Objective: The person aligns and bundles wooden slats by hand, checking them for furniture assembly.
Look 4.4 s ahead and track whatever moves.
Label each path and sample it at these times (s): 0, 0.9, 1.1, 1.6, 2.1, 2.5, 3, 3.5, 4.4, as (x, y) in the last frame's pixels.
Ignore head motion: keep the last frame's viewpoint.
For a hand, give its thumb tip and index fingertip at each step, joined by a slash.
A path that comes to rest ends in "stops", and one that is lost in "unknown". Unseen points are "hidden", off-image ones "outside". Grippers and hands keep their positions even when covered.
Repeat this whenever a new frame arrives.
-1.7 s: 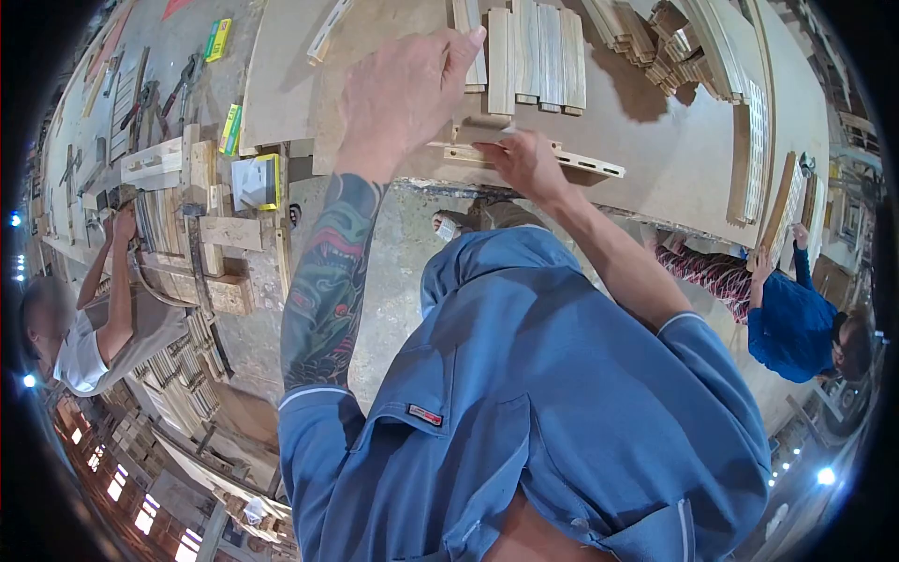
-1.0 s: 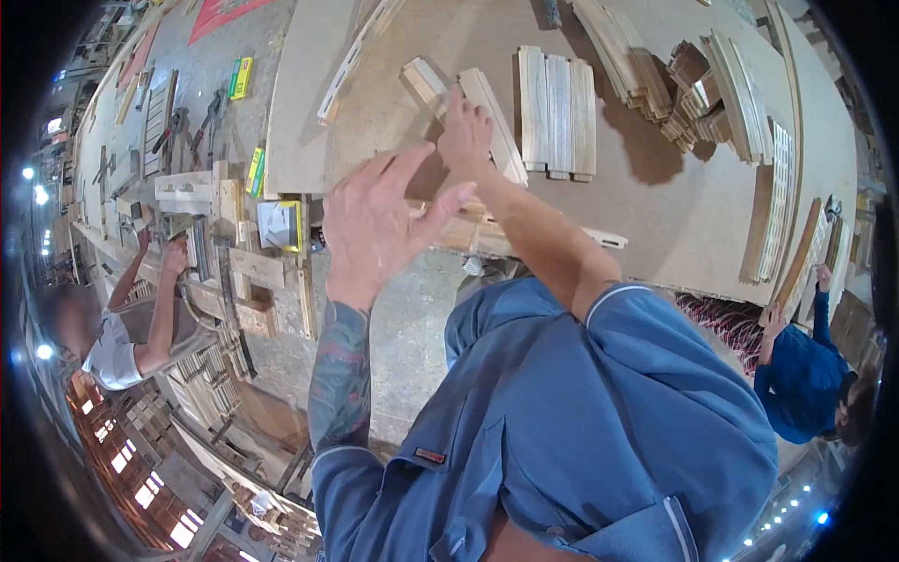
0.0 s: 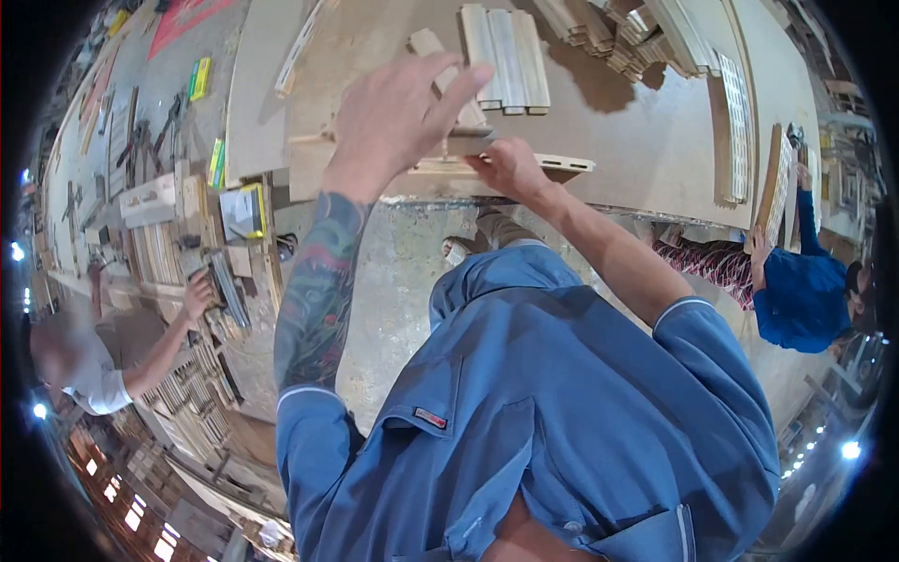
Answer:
tan wooden slat: (447, 77) (520, 101) (504, 118) (488, 157) hidden hidden hidden hidden hidden
grayish wooden slat: (480, 53) (480, 53) (480, 53) (480, 53) (451, 43) (448, 55) (572, 116) (516, 160) (539, 142)
grayish wooden slat: (507, 60) (507, 60) (507, 60) (507, 60) (507, 60) (507, 60) (507, 60) (507, 60) (598, 136)
left hand: (480, 82)/(452, 73) (452, 110)/(410, 89) (447, 109)/(410, 87) (443, 113)/(416, 78) (515, 77)/(494, 41) (552, 85)/(512, 78) (559, 85)/(519, 75) (547, 73)/(517, 66) (536, 157)/(525, 139)
right hand: (473, 163)/(469, 152) (484, 139)/(478, 129) (480, 153)/(476, 141) (487, 155)/(482, 139) (462, 81)/(468, 61) (473, 100)/(486, 84) (545, 134)/(540, 123) (523, 165)/(515, 149) (560, 154)/(559, 145)

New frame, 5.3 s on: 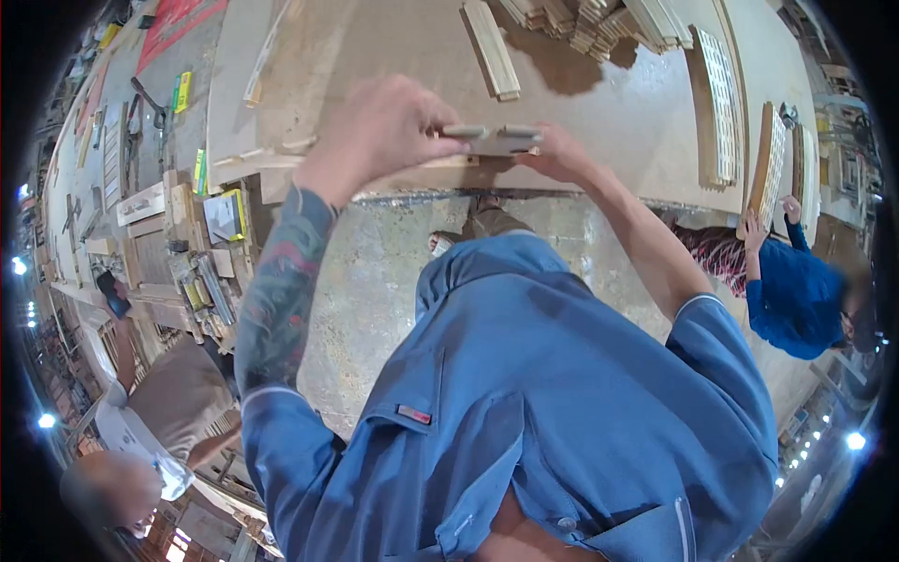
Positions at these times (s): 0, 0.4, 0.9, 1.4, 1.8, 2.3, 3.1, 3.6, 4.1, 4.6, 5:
long slotted wooden rail: (428, 160) (432, 160) (437, 160) (442, 159) (356, 108) (281, 15) outside outside outside hidden hidden
tan wooden slat: hidden hidden hidden hidden (299, 193) (271, 80) hidden hidden hidden hidden hidden
pale wooden slat: hidden hidden hidden hidden (331, 188) (293, 61) hidden hidden hidden hidden hidden
tan wooden slat: hidden hidden hidden hidden (361, 182) (313, 45) hidden hidden hidden hidden hidden
grayish wooden slat: (464, 132) (499, 111) (482, 126) (419, 135) (376, 143) (317, 15) hidden hidden hidden hidden hidden
grayish wooden slat: (514, 138) (512, 130) (512, 130) (510, 134) (421, 147) (342, 3) hidden hidden hidden hidden hidden
tan wooden slat: (492, 51) (474, 41) (564, 120) (557, 138) (473, 160) outside hidden hidden hidden hidden hidden
long slotted wooden rail: hidden hidden hidden hidden hidden hidden (712, 104) (653, 122) (325, 44) (377, 147) (418, 153)
left hand: (456, 148)/(448, 133) (495, 137)/(493, 116) (489, 136)/(483, 118) (429, 102)/(418, 70) (294, 237)/(326, 215) (299, 87)/(320, 79) (579, 90)/(574, 93) (621, 143)/(609, 120) (310, 105)/(288, 99) (358, 159)/(359, 143) (383, 167)/(391, 140)
right hand: (512, 143)/(511, 128) (497, 72)/(510, 72) (536, 148)/(532, 135) (531, 152)/(528, 132) (487, 101)/(472, 86) (520, 108)/(523, 102) (711, 177)/(729, 190) (579, 189)/(581, 178) (477, 161)/(483, 143) (471, 148)/(467, 103) (484, 152)/(477, 131)

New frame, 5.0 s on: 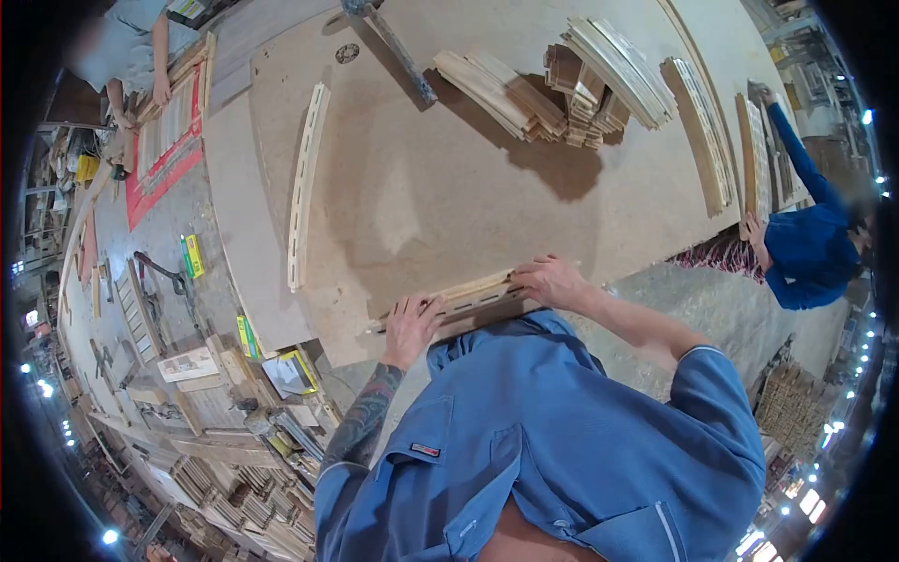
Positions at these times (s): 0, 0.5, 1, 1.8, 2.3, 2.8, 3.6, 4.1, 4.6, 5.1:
brown wooden slat: hidden hidden (388, 194) (354, 201) (367, 215) (391, 281) hidden hidden hidden hidden
cream wooden slat: hidden hidden hidden (416, 211) (416, 211) (416, 211) (416, 211) (411, 208) (414, 289) hidden
bunch of wooden slats: (503, 96) (483, 105) (464, 184) (480, 184) (477, 177) (488, 168) stops
left hand: (441, 323)/(441, 298) (467, 130)/(460, 142) (404, 229)/(396, 233) (382, 215)/(366, 218) (366, 227)/(357, 221) (345, 318)/(340, 298) (388, 344)/(375, 332) (386, 357)/(363, 334) (361, 347)/(358, 307) (419, 345)/(395, 323)
right hand: (526, 290)/(514, 272) (480, 97)/(497, 94) (474, 206)/(497, 182) (520, 173)/(544, 166) (527, 170)/(531, 162) (392, 321)/(389, 306) (402, 325)/(397, 311) (422, 252)/(431, 243) (413, 329)/(407, 315) (428, 323)/(421, 314)

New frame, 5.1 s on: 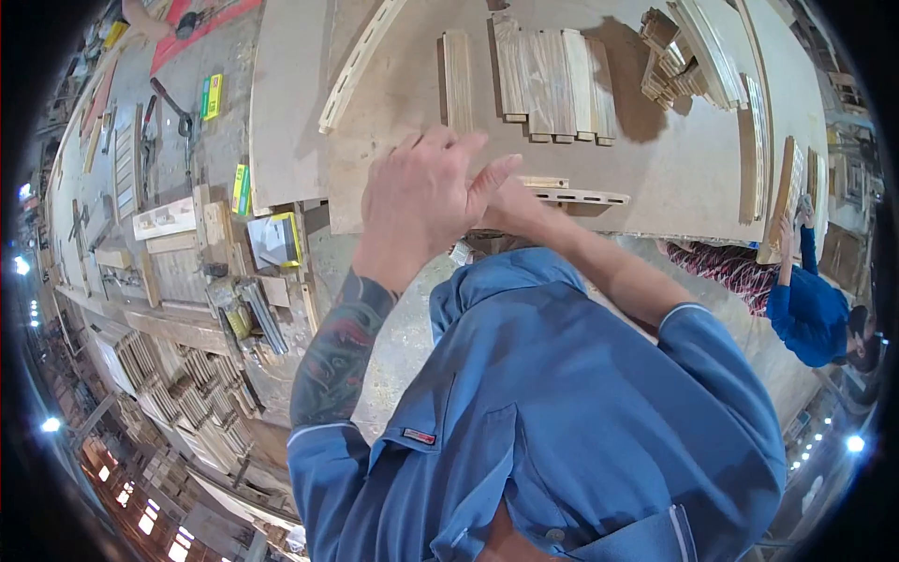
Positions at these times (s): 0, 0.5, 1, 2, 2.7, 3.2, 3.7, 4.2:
tan wooden slat: (458, 81) (474, 84) (497, 181) hidden hidden hidden hidden hidden
grained wooden slat: (535, 84) (535, 84) (535, 84) (524, 97) (550, 168) (535, 181) (529, 215) hidden
left hand: (508, 163)/(474, 143) (500, 156)/(475, 147) (502, 155)/(475, 143) (566, 169)/(525, 154) (561, 166)/(517, 148) (558, 153)/(527, 146) (591, 162)/(556, 131) (601, 167)/(573, 170)
right hand: (468, 199)/(464, 188) (466, 120)/(476, 113) (488, 199)/(489, 185) (530, 142)/(546, 120) (535, 161)/(538, 167) (525, 204)/(521, 187) (535, 205)/(529, 196) (554, 181)/(555, 160)

